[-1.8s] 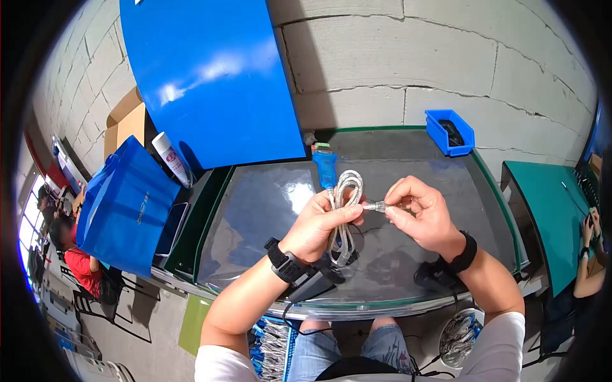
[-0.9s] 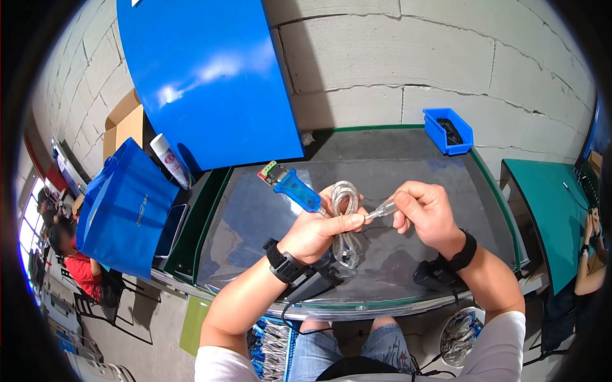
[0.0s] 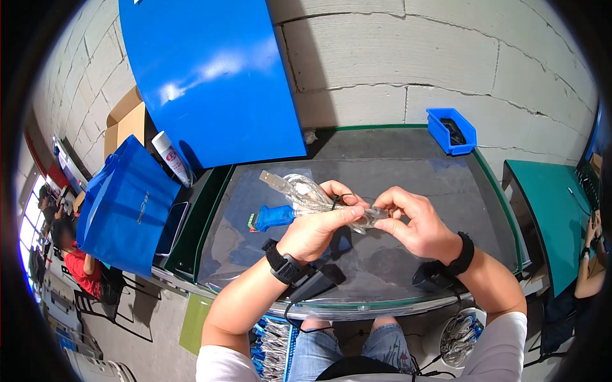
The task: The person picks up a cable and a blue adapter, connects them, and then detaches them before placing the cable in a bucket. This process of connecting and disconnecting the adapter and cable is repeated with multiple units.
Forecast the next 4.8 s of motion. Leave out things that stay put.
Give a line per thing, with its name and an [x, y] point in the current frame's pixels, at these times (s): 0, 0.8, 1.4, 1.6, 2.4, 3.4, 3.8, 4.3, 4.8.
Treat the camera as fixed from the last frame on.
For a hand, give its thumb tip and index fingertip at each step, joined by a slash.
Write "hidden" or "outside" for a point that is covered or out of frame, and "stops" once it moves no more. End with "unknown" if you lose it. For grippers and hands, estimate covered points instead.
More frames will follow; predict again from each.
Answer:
coiled silver USB cable with blue adapter: [311, 201] [324, 203] [328, 203] [336, 206] [530, 326] hidden hidden hidden hidden
left hand: [358, 210]/[350, 199] [351, 202]/[344, 199] [355, 199]/[359, 188] [369, 215]/[375, 187] [361, 198]/[365, 189] [222, 325]/[221, 323] [259, 356]/[260, 355] [285, 339]/[284, 336] [282, 337]/[282, 335]
right hand: [378, 223]/[381, 210] [377, 232]/[373, 210] [376, 234]/[370, 211] [366, 240]/[359, 229] [526, 341]/[522, 341] [439, 334]/[439, 332] [370, 350]/[369, 345] [348, 347]/[348, 341] [346, 347]/[346, 341]

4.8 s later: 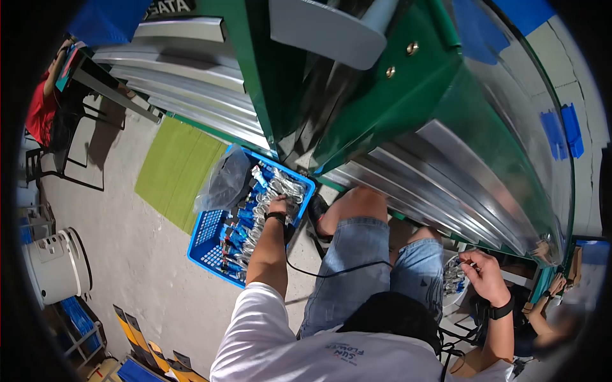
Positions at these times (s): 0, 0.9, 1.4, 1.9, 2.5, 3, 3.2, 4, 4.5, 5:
coiled silver USB cable with blue adapter: [277, 194] [271, 191] [594, 269] hidden [595, 163] [601, 179] [601, 181] hidden hidden hidden
small green terminal block board: hidden [221, 118] hidden hidden [594, 146] [602, 165] [602, 167] hidden hidden hidden
left hand: [286, 201]/[285, 198] [304, 214]/[293, 195] [562, 315]/[581, 286] unknown
right hand: [465, 268]/[465, 258] [485, 294]/[486, 282] [564, 327]/[590, 284] unknown

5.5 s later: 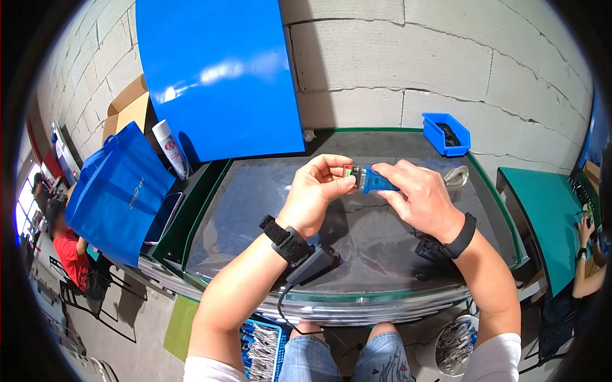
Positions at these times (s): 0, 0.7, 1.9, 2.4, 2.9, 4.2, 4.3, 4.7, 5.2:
coiled silver USB cable with blue adapter: [382, 180] [387, 185] [388, 193] [389, 190] [389, 185] [385, 187] [384, 185] [382, 186] [369, 179]
small green terminal block board: [354, 177] [355, 179] [361, 189] [359, 184] [355, 182] [357, 183] [357, 181] [350, 179] [325, 158]
left hand: [353, 178]/[349, 162] [345, 173]/[352, 161] [351, 185]/[359, 169] [351, 183]/[354, 163] [352, 184]/[352, 165] [355, 185]/[352, 170] [356, 183]/[354, 168] [366, 189]/[364, 164] [335, 161]/[335, 141]
right hand: [384, 194]/[381, 170] [384, 199]/[378, 176] [386, 204]/[375, 183] [385, 201]/[378, 179] [385, 198]/[378, 172] [382, 199]/[375, 174] [382, 199]/[376, 174] [376, 202]/[374, 175] [385, 188]/[384, 181]

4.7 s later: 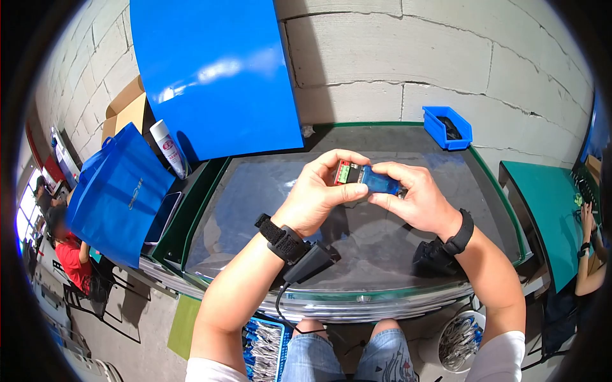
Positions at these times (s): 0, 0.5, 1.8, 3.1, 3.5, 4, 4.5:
coiled silver USB cable with blue adapter: [382, 181] [368, 174] [365, 184] [333, 178] [338, 176] [355, 191] [337, 176]
small green terminal block board: [348, 174] [322, 153] [269, 159] [246, 184] [242, 183] [265, 172] [251, 175]
left hand: [364, 185]/[362, 158] [332, 156]/[332, 136] [346, 164]/[350, 163] [335, 157]/[345, 157] [348, 166]/[349, 151] [370, 204]/[377, 184] [358, 180]/[358, 160]
right hand: [375, 197]/[373, 170] [385, 183]/[384, 175] [380, 183]/[362, 184] [380, 197]/[366, 189] [378, 210]/[372, 197] [382, 186]/[378, 167] [384, 193]/[390, 187]

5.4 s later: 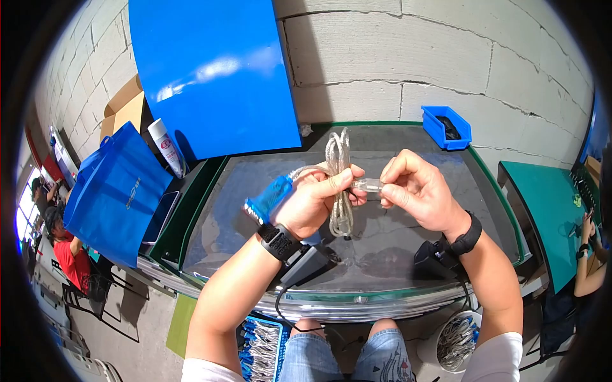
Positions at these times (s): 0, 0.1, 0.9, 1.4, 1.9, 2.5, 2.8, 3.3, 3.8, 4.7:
coiled silver USB cable with blue adapter: [337, 183] [337, 182] [343, 191] [351, 193] [346, 189] [336, 179] [339, 181] [340, 186] [525, 260] hidden
small green terminal block board: [245, 221] [245, 192] [288, 174] [285, 173] [293, 178] [252, 212] [250, 206] [249, 207] [421, 230] hidden
left hand: [348, 171]/[361, 172] [348, 170]/[362, 173] [361, 191]/[367, 194] [368, 208]/[374, 202] [364, 192]/[372, 196] [362, 191]/[356, 174] [362, 197]/[357, 180] [355, 185]/[365, 169] [339, 192]/[342, 183] [262, 320]/[263, 315]
right hand: [385, 191]/[389, 185] [386, 182]/[391, 182] [389, 176]/[391, 191] [392, 180]/[395, 200] [390, 180]/[386, 179] [384, 190]/[387, 186] [384, 193]/[384, 185] [351, 217]/[346, 203] [525, 297]/[510, 264] [455, 357]/[456, 357]

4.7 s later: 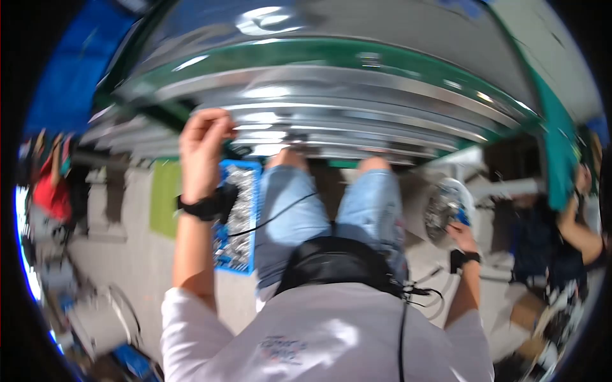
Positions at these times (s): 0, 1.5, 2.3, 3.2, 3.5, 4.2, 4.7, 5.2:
coiled silver USB cable with blue adapter and red board: hidden [230, 230] [329, 70] hidden outside outside outside hidden
left hand: [224, 119]/[226, 113] [231, 223]/[232, 223] [358, 195]/[326, 143] unknown
right hand: [448, 227]/[448, 228] [328, 174]/[327, 165] [324, 223]/[381, 7] unknown

